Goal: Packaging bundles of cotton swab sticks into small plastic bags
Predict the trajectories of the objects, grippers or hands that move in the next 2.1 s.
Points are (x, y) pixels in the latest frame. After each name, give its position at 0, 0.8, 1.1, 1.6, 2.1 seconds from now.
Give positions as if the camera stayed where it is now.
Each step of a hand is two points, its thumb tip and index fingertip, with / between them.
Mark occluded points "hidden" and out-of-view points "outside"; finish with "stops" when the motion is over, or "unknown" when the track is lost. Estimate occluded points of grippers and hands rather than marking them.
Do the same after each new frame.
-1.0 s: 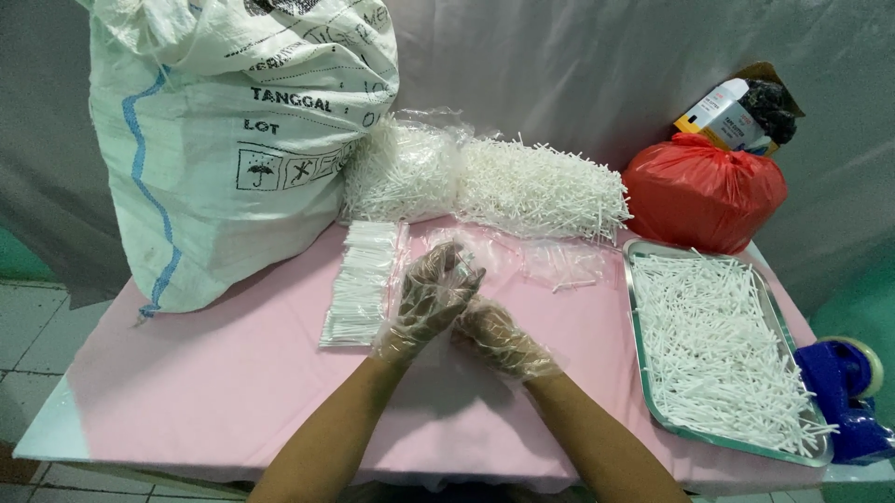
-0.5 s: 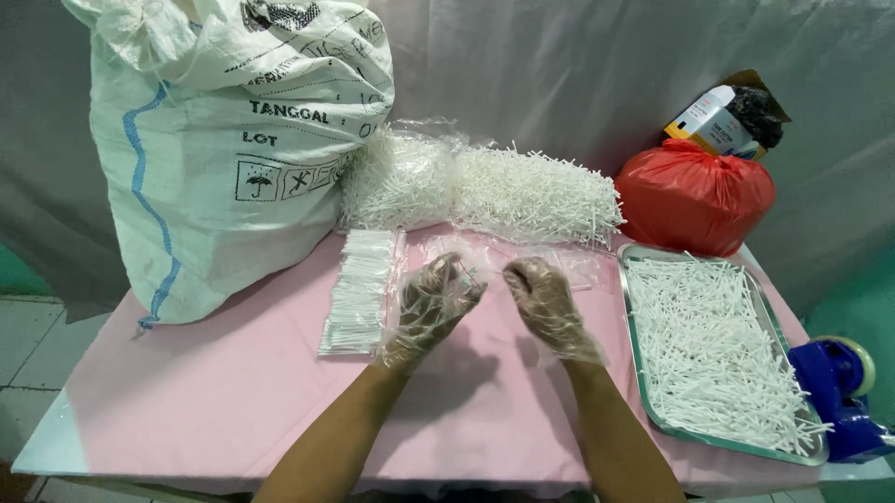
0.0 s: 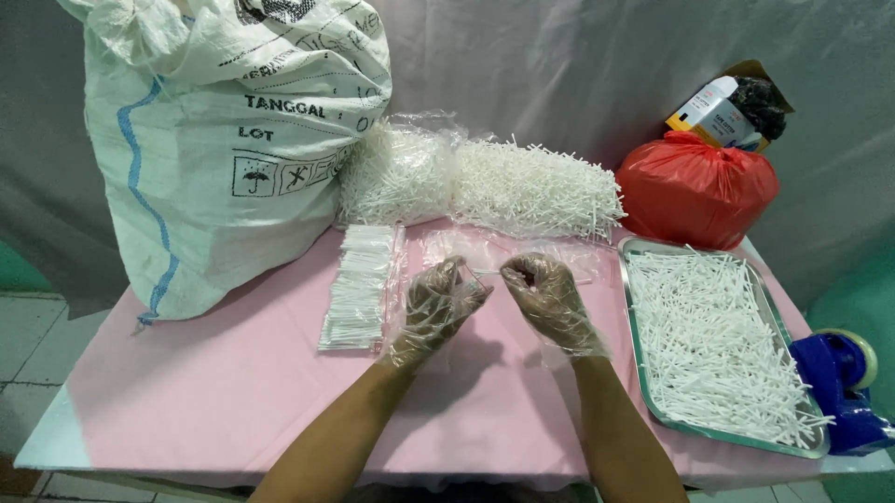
left hand: (481, 291)/(467, 265) (500, 295)/(483, 260) (512, 291)/(503, 286) (484, 284)/(497, 281) (465, 277)/(492, 299)
right hand: (505, 274)/(503, 274) (489, 284)/(488, 265) (510, 269)/(508, 237) (498, 286)/(486, 254) (489, 291)/(503, 245)

